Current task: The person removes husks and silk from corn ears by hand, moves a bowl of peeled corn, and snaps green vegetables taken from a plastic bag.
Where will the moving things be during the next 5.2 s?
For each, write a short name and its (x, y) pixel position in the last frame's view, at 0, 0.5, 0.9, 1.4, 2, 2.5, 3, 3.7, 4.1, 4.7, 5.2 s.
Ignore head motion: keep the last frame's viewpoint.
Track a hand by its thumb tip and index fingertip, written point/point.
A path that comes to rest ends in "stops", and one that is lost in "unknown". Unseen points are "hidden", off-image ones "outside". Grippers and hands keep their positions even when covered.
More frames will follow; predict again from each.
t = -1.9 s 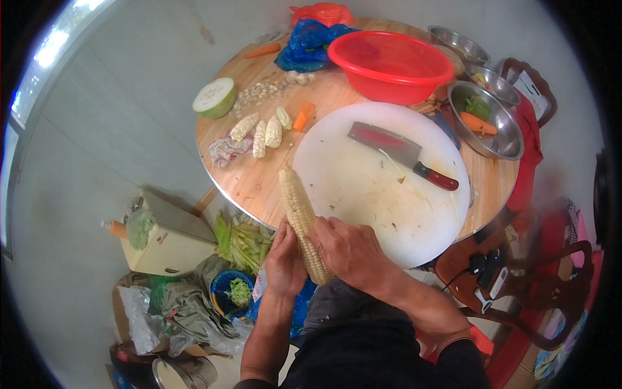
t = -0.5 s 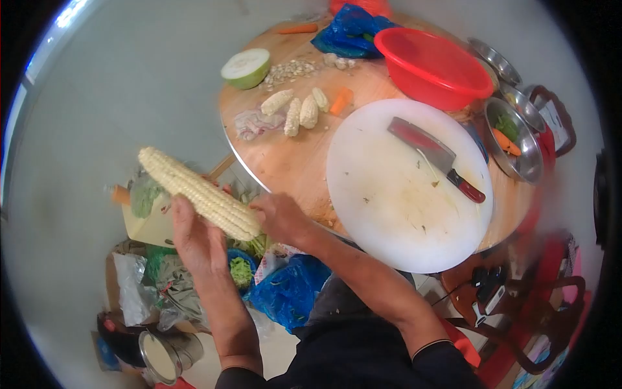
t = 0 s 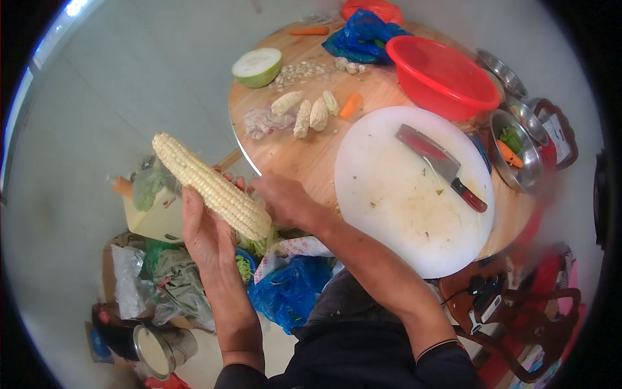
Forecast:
large peeled corn ear: (212, 188) (215, 191) (245, 192) (363, 197) (383, 194) (388, 198) (391, 205) (388, 213) (355, 220) (364, 231) (363, 232)
left hand: (189, 192)/(197, 167) (192, 195)/(200, 169) (225, 198)/(242, 175) (293, 176)/(306, 180) (375, 249)/(369, 246) (377, 220)/(370, 222) (384, 215)/(375, 218) (310, 185)/(315, 196) (292, 205)/(291, 184) (350, 223)/(366, 201) (359, 226)/(366, 200)
right hand: (257, 203)/(256, 193) (251, 197)/(248, 185) (277, 215)/(267, 202) (385, 241)/(369, 220) (399, 231)/(385, 219) (405, 232)/(381, 227) (423, 225)/(381, 237) (423, 234)/(379, 252) (387, 256)/(355, 251) (362, 221)/(384, 216) (404, 199)/(404, 208)

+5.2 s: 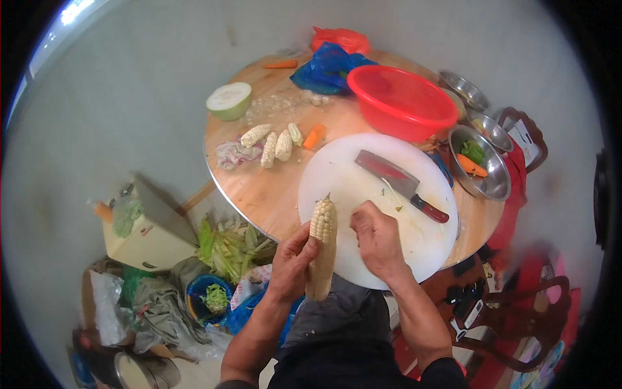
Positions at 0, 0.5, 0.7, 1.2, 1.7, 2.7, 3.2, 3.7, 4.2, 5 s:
large peeled corn ear: (322, 247) (315, 246) (322, 249) (321, 247) (317, 244) (312, 243) (300, 239) (298, 244) (303, 250) (304, 251)
left hand: (317, 241)/(324, 220) (306, 237)/(316, 218) (316, 240)/(323, 219) (318, 240)/(318, 216) (293, 223)/(314, 216) (284, 216)/(312, 207) (275, 211)/(303, 209) (267, 218)/(299, 214) (274, 225)/(299, 209) (281, 228)/(300, 210)
right hand: (357, 215)/(358, 223) (331, 249)/(343, 253) (333, 227)/(344, 229) (334, 235)/(343, 239) (348, 228)/(353, 233) (333, 242)/(338, 244) (337, 242)/(344, 246) (312, 261)/(326, 259) (322, 225)/(331, 231) (342, 219)/(344, 222)

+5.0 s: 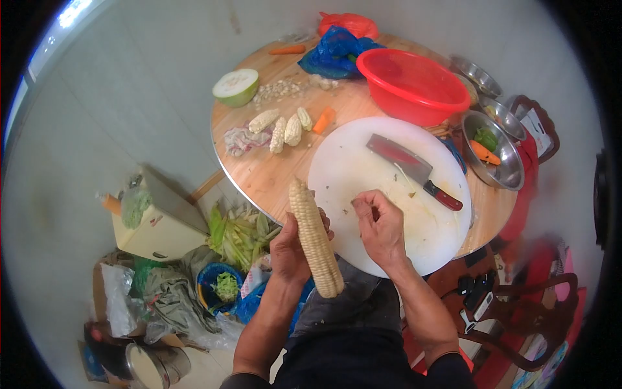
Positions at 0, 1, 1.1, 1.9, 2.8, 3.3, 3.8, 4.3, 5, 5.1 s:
large peeled corn ear: (314, 238) (341, 259) (342, 261) (354, 257) (355, 232) (347, 226) (347, 225) (338, 222) (362, 216) (368, 216)
left hand: (290, 214)/(310, 196) (333, 227)/(358, 225) (335, 225)/(361, 224) (347, 222)/(378, 227) (330, 196)/(353, 183) (320, 186)/(350, 177) (316, 184)/(343, 175) (299, 185)/(323, 178) (336, 195)/(350, 185) (348, 200)/(359, 195)
right hand: (353, 205)/(355, 208) (358, 210)/(352, 206) (361, 208)/(356, 206) (393, 202)/(386, 207) (396, 220)/(400, 228) (379, 259)/(384, 259) (368, 263)/(370, 265) (372, 261)/(376, 251) (375, 245)/(377, 230) (382, 244)/(375, 238)

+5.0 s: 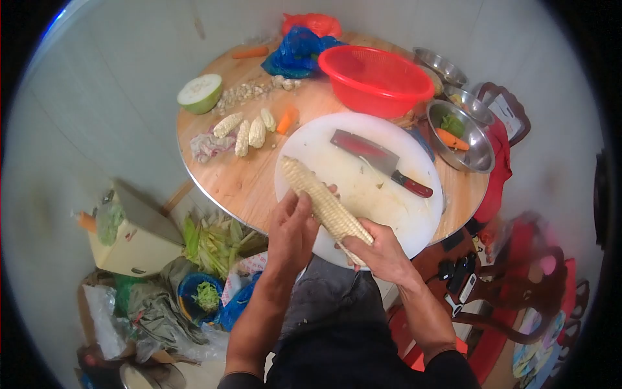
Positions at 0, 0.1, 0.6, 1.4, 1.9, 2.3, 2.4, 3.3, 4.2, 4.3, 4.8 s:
large peeled corn ear: (328, 208) (334, 208) (356, 202) (422, 48) (373, 72) (365, 82) (365, 82) hidden hidden hidden hidden
blue plastic bag: (248, 301) (248, 301) (248, 301) (248, 301) (248, 301) (248, 301) (248, 301) (257, 299) (250, 298) (254, 298) (261, 298)
left hand: (301, 191)/(315, 180) (313, 194)/(324, 189) (337, 228)/(332, 236) (290, 204)/(298, 205) (276, 192)/(284, 190) (277, 195)/(280, 190) (246, 197)/(248, 196) (244, 290)/(238, 289) (243, 251)/(247, 257) (247, 248)/(251, 254) (254, 288)/(255, 289)
right hand: (345, 238)/(346, 223) (353, 236)/(346, 231) (391, 208)/(355, 223) (425, 73)/(420, 76) (373, 84)/(383, 81) (376, 73)/(382, 72) (375, 61)/(380, 69) (410, 214)/(404, 217) (260, 311)/(253, 304) (256, 309)/(249, 302) (283, 296)/(284, 294)

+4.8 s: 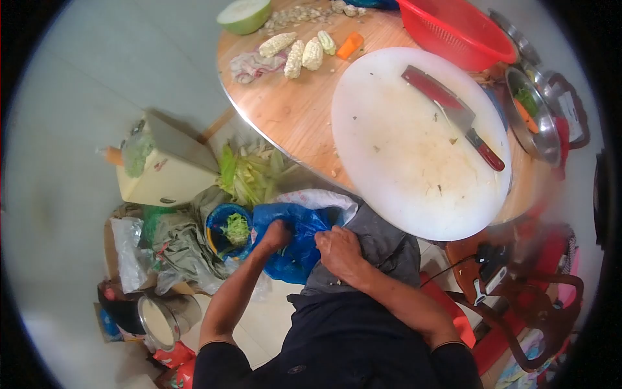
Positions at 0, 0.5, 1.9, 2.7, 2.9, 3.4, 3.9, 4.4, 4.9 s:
blue plastic bag: (294, 243) (296, 238) (304, 229) (297, 219) (299, 220) (296, 219) (293, 219) (293, 217) (287, 223)
corn ear in green husk: hidden hidden hidden hidden (295, 231) (294, 226) (294, 219) (311, 221) (316, 215)
bunch of long green beans: hidden (302, 228) (284, 220) (281, 216) (286, 217) (289, 225) (285, 234) (291, 238) (293, 236)
left hand: (288, 229)/(288, 230) (295, 237)/(294, 235) (298, 240)/(296, 223) (285, 238)/(290, 222) (290, 243)/(298, 226) (301, 229)/(298, 219) (294, 231)/(287, 218) (301, 218)/(294, 202) (282, 246)/(285, 234)
right hand: (320, 246)/(321, 244) (328, 251)/(330, 223) (335, 248)/(349, 220) (332, 229)/(331, 206) (315, 235)/(322, 220) (309, 225)/(319, 220) (322, 210)/(328, 212) (311, 218)/(324, 221) (315, 210)/(320, 224)

